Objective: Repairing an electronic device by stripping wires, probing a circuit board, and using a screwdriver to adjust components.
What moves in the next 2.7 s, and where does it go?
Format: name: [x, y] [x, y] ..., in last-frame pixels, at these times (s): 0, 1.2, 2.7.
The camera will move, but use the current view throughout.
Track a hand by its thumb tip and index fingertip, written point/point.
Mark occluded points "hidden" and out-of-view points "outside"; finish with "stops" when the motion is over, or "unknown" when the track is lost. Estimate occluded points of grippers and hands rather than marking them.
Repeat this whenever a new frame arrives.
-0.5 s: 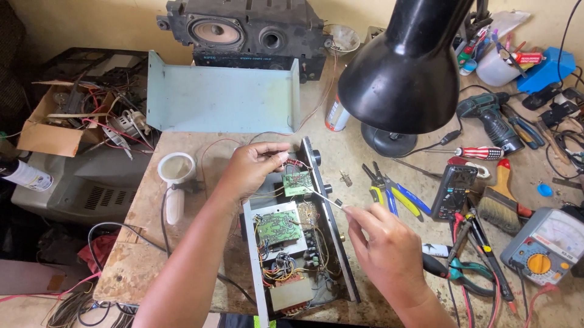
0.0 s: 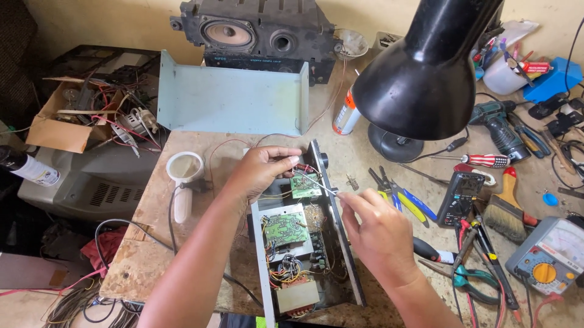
left hand: [297, 162]/[301, 154] [299, 166]/[303, 157] [301, 176]/[300, 155]

